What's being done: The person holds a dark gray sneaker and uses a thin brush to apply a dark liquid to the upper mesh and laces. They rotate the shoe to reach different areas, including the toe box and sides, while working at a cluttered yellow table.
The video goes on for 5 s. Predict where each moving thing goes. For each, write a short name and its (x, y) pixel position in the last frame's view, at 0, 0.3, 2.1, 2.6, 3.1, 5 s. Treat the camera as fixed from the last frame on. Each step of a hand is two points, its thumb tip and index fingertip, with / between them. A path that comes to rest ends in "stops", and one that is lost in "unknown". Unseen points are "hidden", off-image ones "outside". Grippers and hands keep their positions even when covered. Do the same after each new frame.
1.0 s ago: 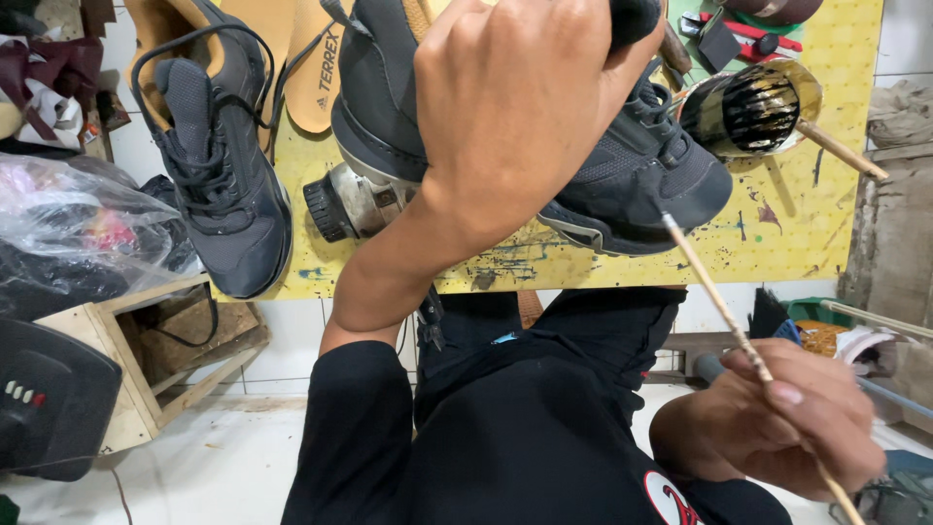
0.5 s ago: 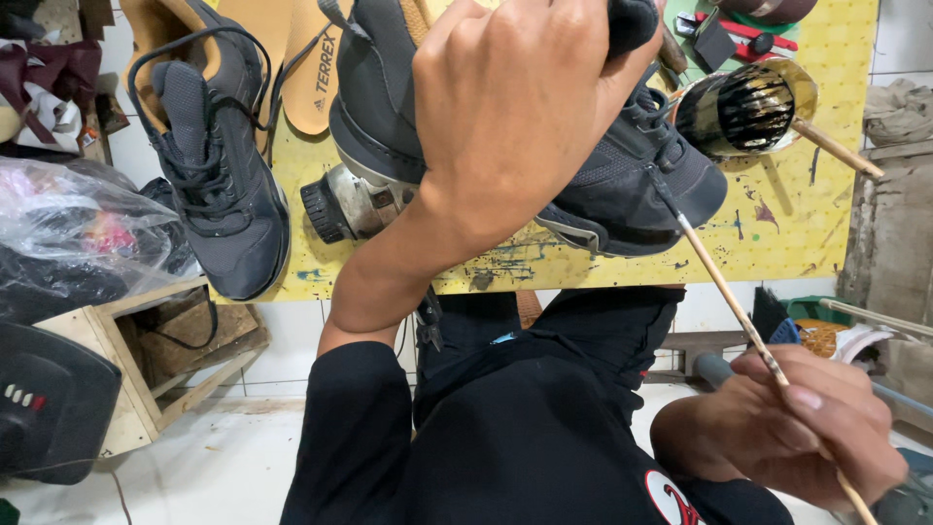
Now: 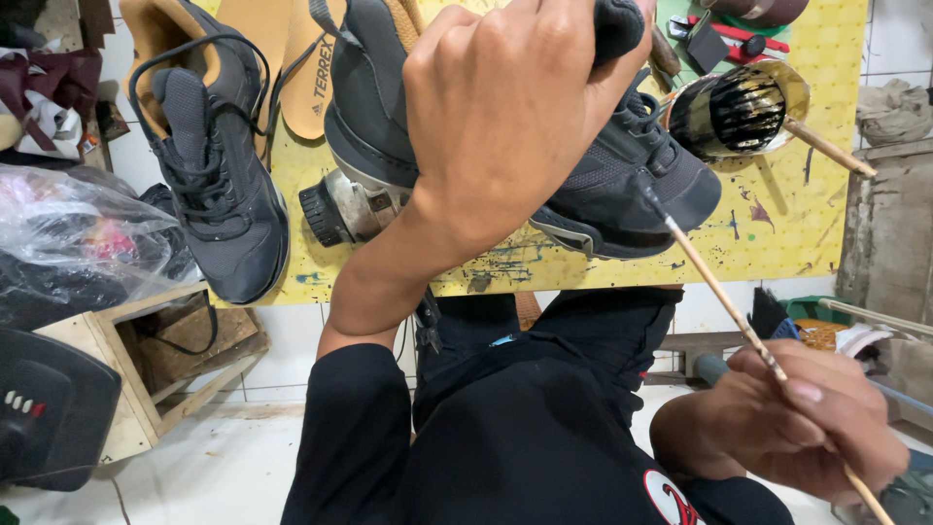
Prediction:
dark gray sneaker: (593, 175) (591, 176) (591, 187) (592, 189) stops
thin wooden paintbrush: (764, 351) (708, 364) (800, 353) (762, 373) (780, 381) (741, 395)
left hand: (650, 8)/(557, 42) (651, 20)/(553, 49) (665, 44)/(560, 64) (662, 39)/(564, 58) (648, 21)/(564, 53) (671, 53)/(574, 64)
right hand: (831, 408)/(807, 392) (767, 389)/(741, 389) (895, 459)/(883, 429) (813, 471)/(796, 424) (832, 460)/(813, 425) (807, 438)/(759, 417)

